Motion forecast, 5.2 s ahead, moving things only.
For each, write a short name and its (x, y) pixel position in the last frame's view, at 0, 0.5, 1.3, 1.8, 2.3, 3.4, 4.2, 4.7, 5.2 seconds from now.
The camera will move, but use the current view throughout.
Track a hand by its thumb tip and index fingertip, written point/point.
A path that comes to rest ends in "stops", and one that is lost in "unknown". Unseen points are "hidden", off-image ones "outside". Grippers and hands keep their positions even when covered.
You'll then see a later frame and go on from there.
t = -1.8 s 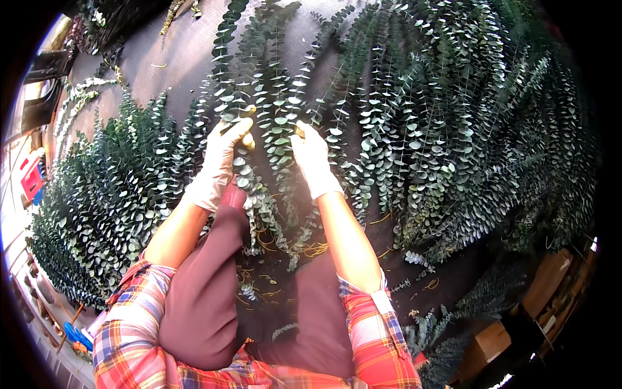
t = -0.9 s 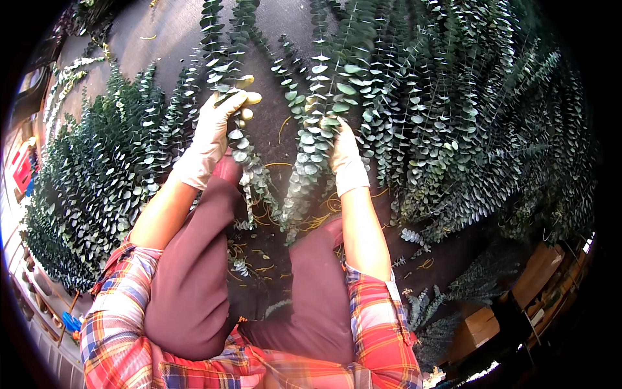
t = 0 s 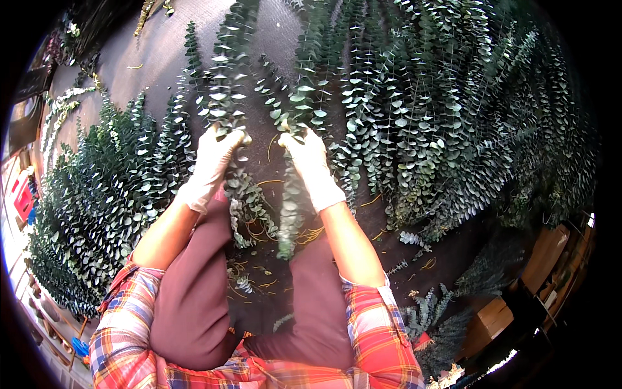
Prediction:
bunch of dark green eucalyptus stems: (228, 122) (231, 106) (258, 110) (271, 104) (267, 103) (253, 108) (245, 102) (239, 101) (238, 107)
left hand: (243, 133)/(241, 125) (254, 119)/(253, 104) (267, 127)/(268, 116) (284, 123)/(286, 112) (286, 127)/(288, 113) (259, 126)/(267, 123) (249, 118)/(256, 113) (241, 115)/(250, 111) (240, 118)/(247, 113)
right hand: (279, 138)/(288, 132) (299, 142)/(308, 121) (294, 134)/(290, 123) (286, 138)/(284, 120) (355, 137)/(373, 119) (367, 150)/(396, 133) (317, 177)/(340, 153) (307, 178)/(326, 151) (350, 164)/(383, 150)

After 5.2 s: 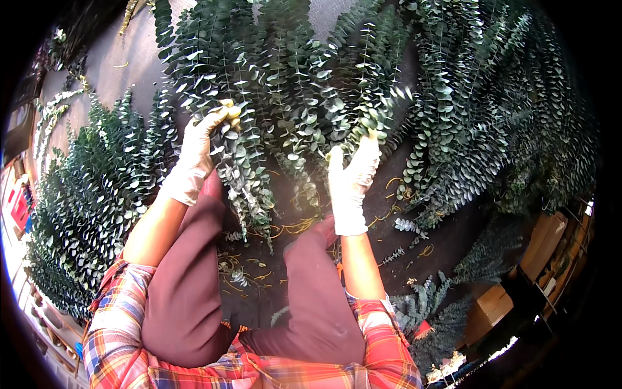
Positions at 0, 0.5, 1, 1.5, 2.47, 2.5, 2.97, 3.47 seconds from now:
bunch of dark green eucalyptus stems: (219, 97) (224, 91) (239, 105) (215, 100) (236, 111) stops
small bunch of long silvery eucalyptus stems: hidden hidden hidden hidden (457, 313) (452, 328) outside (103, 375)
left hand: (222, 109)/(229, 104) (230, 110)/(237, 105) (247, 127)/(258, 122) (219, 117)/(226, 114) (328, 273)/(347, 264) (326, 274)/(344, 267) (254, 352)/(282, 368) (136, 370)/(120, 344)
right hand: (337, 149)/(370, 133) (277, 129)/(296, 96) (264, 162)/(266, 136) (355, 126)/(368, 114) (448, 375)/(481, 311) (439, 386)/(478, 330) outside (101, 370)/(87, 356)

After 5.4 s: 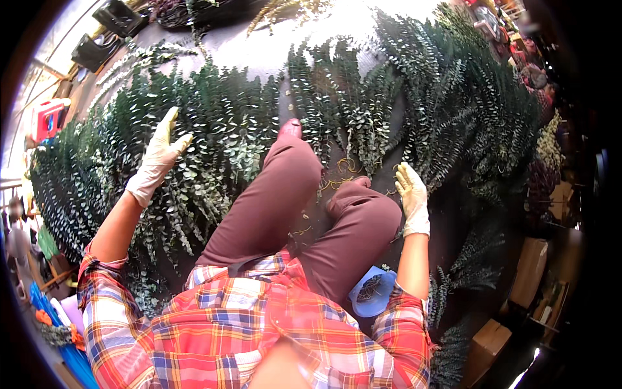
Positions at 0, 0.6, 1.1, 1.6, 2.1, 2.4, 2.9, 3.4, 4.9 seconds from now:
bunch of green and olive eucalyptus stems: hidden hidden hidden hidden hidden hidden hidden (377, 126) (350, 105)
thin eucalyptus sprig: hidden hidden hidden (351, 120) (389, 211) hidden hidden hidden hidden
left hand: (188, 138)/(175, 110) (306, 109)/(293, 97) (341, 107)/(341, 100) (346, 114)/(346, 112) (356, 140)/(369, 127) (345, 140)/(355, 129) (341, 140)/(349, 130) (368, 132)/(370, 122) (358, 109)/(354, 109)
right hand: (409, 169)/(402, 164) (371, 136)/(373, 135) (343, 128)/(342, 124) (355, 148)/(354, 141) (370, 223)/(364, 223) (351, 214)/(349, 215) (367, 134)/(373, 129) (367, 141)/(368, 139) (355, 133)/(360, 127)

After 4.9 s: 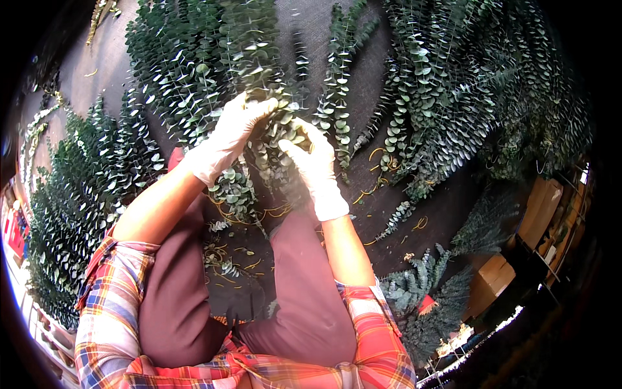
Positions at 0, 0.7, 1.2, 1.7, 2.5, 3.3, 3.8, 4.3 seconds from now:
bunch of green and olive eucalyptus stems: (260, 92) (251, 99) (252, 109) (237, 100) (231, 103) (245, 107) (241, 105) (226, 105)
left hand: (276, 102)/(276, 93) (255, 95)/(263, 92) (260, 116)/(271, 113) (240, 100)/(249, 100) (233, 101)/(243, 100) (253, 122)/(262, 116) (252, 117)/(260, 110) (234, 109)/(241, 102)
right hand: (285, 143)/(296, 120) (318, 124)/(317, 116) (310, 128)/(310, 120) (318, 128)/(333, 115) (290, 128)/(294, 119) (244, 147)/(257, 137) (321, 127)/(326, 118) (321, 124)/(328, 115)

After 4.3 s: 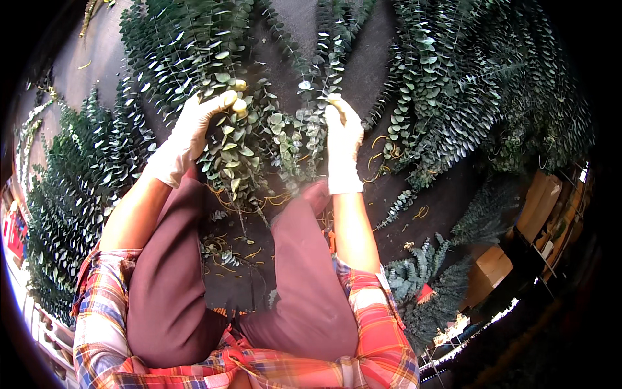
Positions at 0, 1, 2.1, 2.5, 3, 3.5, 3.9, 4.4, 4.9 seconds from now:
bunch of green and olive eucalyptus stems: (227, 89) (225, 91) (218, 88) (230, 97) (276, 94) (426, 330) (171, 312) (87, 265) (106, 266)
left hand: (236, 94)/(243, 86) (234, 91)/(242, 85) (220, 90)/(228, 84) (243, 104)/(252, 93) (274, 150)/(277, 130) (272, 256)/(297, 259) unknown
right hand: (326, 111)/(333, 102) (317, 110)/(321, 94) (323, 110)/(328, 98) (306, 104)/(302, 91) (273, 137)/(275, 105) outside/(504, 360) outside (392, 344)/(398, 328) (348, 344)/(343, 318)

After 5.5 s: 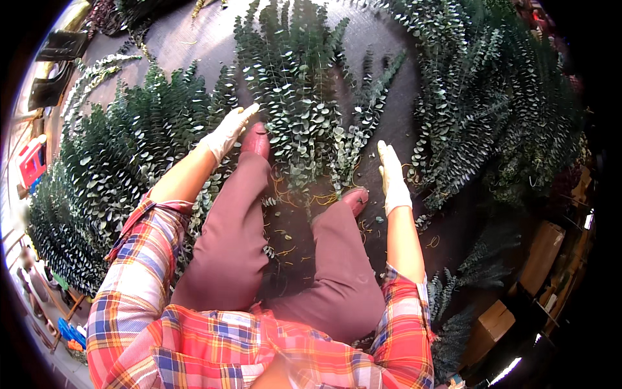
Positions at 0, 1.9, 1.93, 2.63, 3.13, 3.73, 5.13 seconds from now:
bunch of dark green eucalyptus stems: (292, 92) (442, 360) (437, 361) hidden hidden hidden hidden
blue plastic bucket of ties: (370, 320) (370, 320) (370, 320) (370, 320) (369, 313) (396, 295) (396, 295)
left hand: (255, 105)/(250, 111) (389, 363)/(425, 338) (388, 366)/(423, 342) (387, 357)/(425, 313) (362, 333)/(399, 285) (347, 333)/(379, 282) (387, 345)/(404, 337)
right hand: (379, 143)/(386, 143) (423, 367)/(461, 369) (425, 366)/(457, 370) (389, 362)/(396, 361) (338, 301)/(335, 290) (332, 285)/(334, 283) (411, 307)/(419, 306)

